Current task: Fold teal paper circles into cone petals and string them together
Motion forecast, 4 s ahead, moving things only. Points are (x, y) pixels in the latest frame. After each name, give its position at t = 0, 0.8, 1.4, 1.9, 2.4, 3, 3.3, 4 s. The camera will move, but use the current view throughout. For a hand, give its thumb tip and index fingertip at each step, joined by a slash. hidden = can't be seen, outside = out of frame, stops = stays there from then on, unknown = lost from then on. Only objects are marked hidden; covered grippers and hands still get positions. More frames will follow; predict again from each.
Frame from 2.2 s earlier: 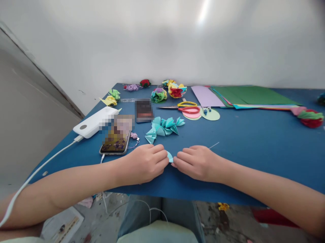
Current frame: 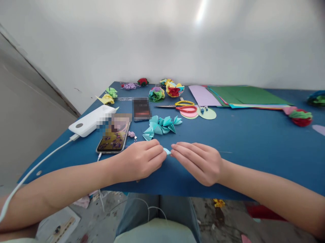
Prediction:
light teal paper petal: (167, 151) (166, 149) (162, 143) (163, 147) (164, 147) (167, 150) stops
thin white wire: (222, 152) (221, 154) (204, 146) (206, 150) (203, 148) (203, 147) (206, 149) (201, 146)
right hand: (180, 163)/(173, 154) (181, 166)/(173, 155) (174, 164)/(170, 154) (173, 163)/(170, 157) (173, 162)/(170, 155) (175, 161)/(171, 156) (176, 164)/(172, 158) (174, 158)/(172, 155)

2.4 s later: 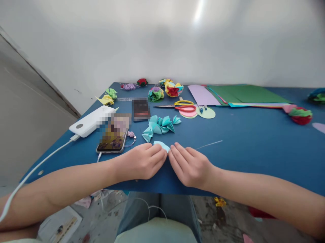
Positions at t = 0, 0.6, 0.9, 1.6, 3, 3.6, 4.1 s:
light teal paper petal: (162, 146) (165, 150) (165, 150) (166, 148) (167, 147) stops

